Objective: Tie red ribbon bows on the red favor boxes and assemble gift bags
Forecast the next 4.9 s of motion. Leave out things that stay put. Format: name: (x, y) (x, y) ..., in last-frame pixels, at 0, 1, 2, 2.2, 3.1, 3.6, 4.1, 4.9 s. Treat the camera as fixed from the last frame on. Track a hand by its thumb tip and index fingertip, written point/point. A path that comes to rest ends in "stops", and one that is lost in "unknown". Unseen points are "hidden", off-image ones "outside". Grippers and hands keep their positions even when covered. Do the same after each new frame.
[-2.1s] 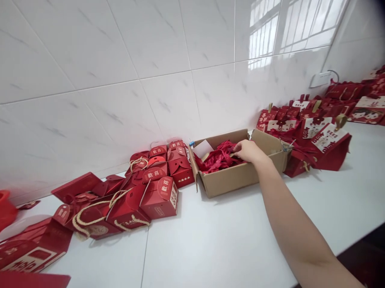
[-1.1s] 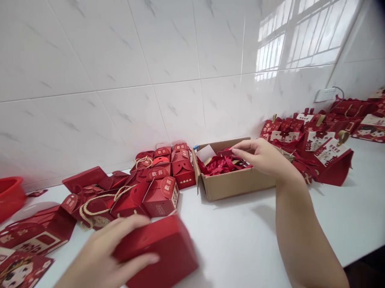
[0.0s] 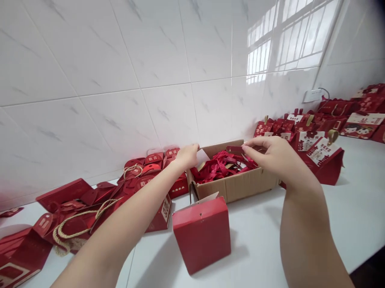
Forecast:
plain red favor box: (203, 234) (203, 234) (203, 234) (203, 234) (206, 243) (206, 245) stops
folded white wedding card: (202, 157) (204, 147) (204, 174) (215, 176) (209, 211) (207, 220) (207, 226) (223, 216)
red ribbon loop with gold fastener: (247, 150) (234, 159) hidden hidden hidden hidden hidden hidden
left hand: (201, 156)/(199, 150) (203, 142)/(201, 139) (170, 184)/(157, 172) (185, 211)/(183, 196) (204, 216)/(186, 171) (205, 225)/(187, 174) (188, 232)/(186, 209) (188, 232)/(198, 226)
right hand: (245, 149)/(241, 154) (237, 159)/(235, 165) (216, 178)/(209, 167) (227, 178)/(220, 166) (227, 214)/(216, 208) (225, 220)/(210, 214) (221, 225)/(212, 221) (231, 216)/(215, 210)

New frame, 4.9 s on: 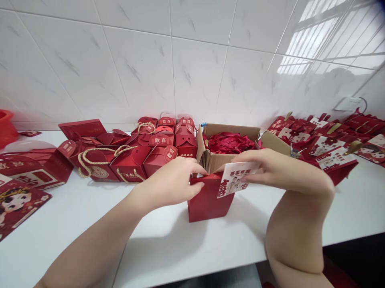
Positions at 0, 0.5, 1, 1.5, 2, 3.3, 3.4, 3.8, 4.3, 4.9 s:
plain red favor box: (210, 197) (212, 196) (209, 190) (201, 177) (204, 180) (210, 182) (209, 182) (210, 185) (198, 182) (204, 173)
folded white wedding card: (237, 178) (269, 169) (262, 178) (241, 188) (234, 188) (242, 190) (241, 190) (266, 160) (303, 177) (257, 188)
left hand: (203, 181)/(210, 181) (207, 185)/(204, 181) (206, 178)/(210, 173) (202, 168)/(203, 160) (208, 171)/(209, 158) (204, 172)/(209, 156) (203, 173)/(208, 159) (203, 173)/(206, 168) (188, 161)/(190, 160) (188, 152)/(187, 153)
right hand: (244, 179)/(229, 172) (278, 175)/(262, 159) (269, 168)/(247, 168) (236, 170)/(220, 165) (230, 171)/(228, 165) (236, 175)/(238, 172) (235, 175)/(240, 171) (279, 151)/(271, 147) (287, 144)/(289, 155) (219, 159)/(234, 167)

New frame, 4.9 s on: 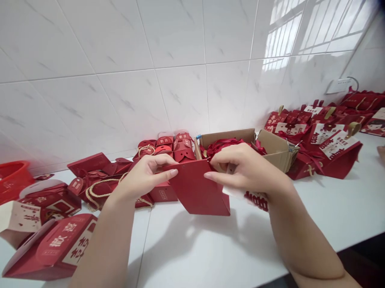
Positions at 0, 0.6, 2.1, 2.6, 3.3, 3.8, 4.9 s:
plain red favor box: (202, 188) (210, 197) stops
folded white wedding card: (250, 196) (216, 177) (213, 190) stops
left hand: (181, 171)/(182, 172) (205, 183)/(204, 185) (193, 181)/(196, 182) (194, 180)/(200, 177) (194, 179)/(202, 176) (193, 179)/(201, 177) (205, 183)/(209, 181)
right hand: (209, 173)/(226, 177) (201, 149)/(222, 160) (220, 180)/(218, 186) (221, 179)/(220, 186) (220, 177)/(222, 184) (219, 178)/(220, 184) (230, 143)/(229, 146)

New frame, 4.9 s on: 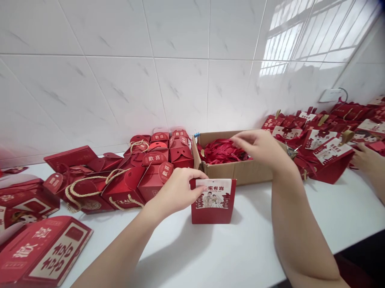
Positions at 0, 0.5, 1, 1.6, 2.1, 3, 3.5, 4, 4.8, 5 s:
plain red favor box: (213, 202) (213, 202) (212, 202) (213, 202) (213, 203) (222, 255) (222, 255) (222, 255) (222, 207) (212, 200)
folded white wedding card: (214, 194) (213, 193) (213, 192) (213, 193) (213, 193) (227, 239) (227, 239) (227, 239) (224, 195) (212, 188)
red ribbon loop with gold fastener: hidden hidden (236, 151) (240, 144) (232, 145) (227, 203) (223, 205) (221, 204) (241, 170) (253, 165)
left hand: (205, 186)/(209, 184) (206, 186)/(210, 184) (205, 186)/(210, 185) (206, 185)/(209, 185) (206, 185)/(209, 185) (222, 193)/(228, 185) (220, 195)/(223, 200) (217, 194)/(216, 199) (217, 185)/(220, 187) (208, 179)/(209, 179)
right hand: (233, 144)/(231, 147) (241, 151)/(238, 149) (235, 159)/(235, 152) (241, 142)/(235, 139) (228, 136)/(231, 128) (233, 196)/(245, 198) (228, 201)/(239, 205) (225, 199)/(235, 204) (244, 166)/(248, 160) (256, 163)/(260, 160)

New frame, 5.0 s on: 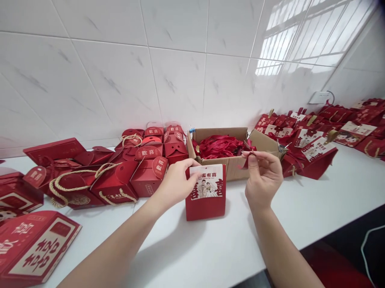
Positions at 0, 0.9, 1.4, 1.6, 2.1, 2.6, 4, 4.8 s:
folded white wedding card: (206, 182) (207, 184) (207, 184) (207, 185) (206, 185) (206, 186) (205, 188) (205, 189)
red ribbon loop with gold fastener: (247, 159) (222, 177) (216, 179) stops
left hand: (202, 173)/(203, 173) (203, 174)/(201, 177) (203, 174)/(202, 176) (203, 174)/(202, 177) (203, 175)/(201, 178) (203, 176)/(201, 179) (204, 178)/(204, 181) (204, 178)/(204, 182)
right hand: (249, 158)/(253, 155) (221, 169)/(220, 166) (215, 174)/(212, 173) (215, 174)/(211, 173) (214, 176)/(212, 177) (214, 176)/(212, 176) (213, 179)/(212, 177) (213, 178)/(212, 179)

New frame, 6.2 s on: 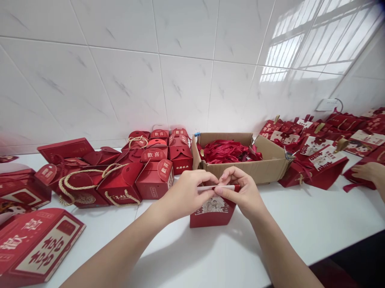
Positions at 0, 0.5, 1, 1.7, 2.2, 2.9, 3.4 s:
plain red favor box: (213, 207) (216, 203) (209, 234) (215, 248) (193, 201) (200, 223) (205, 216)
folded white wedding card: (214, 201) (216, 198) (210, 227) (214, 242) (189, 190) (198, 206) (206, 207)
red ribbon loop with gold fastener: (226, 199) (226, 204) (225, 240) (218, 254) (210, 189) (220, 169) (227, 157)
left hand: (216, 190)/(221, 188) (217, 195)/(220, 197) (212, 215)/(210, 215) (211, 233)/(218, 231) (193, 175)/(181, 176) (203, 181)/(188, 180) (211, 195)/(198, 199)
right hand: (217, 191)/(223, 181) (220, 197)/(233, 192) (231, 204)/(224, 198) (209, 214)/(213, 224) (236, 211)/(249, 199) (245, 161)/(249, 162) (233, 147)/(248, 130)

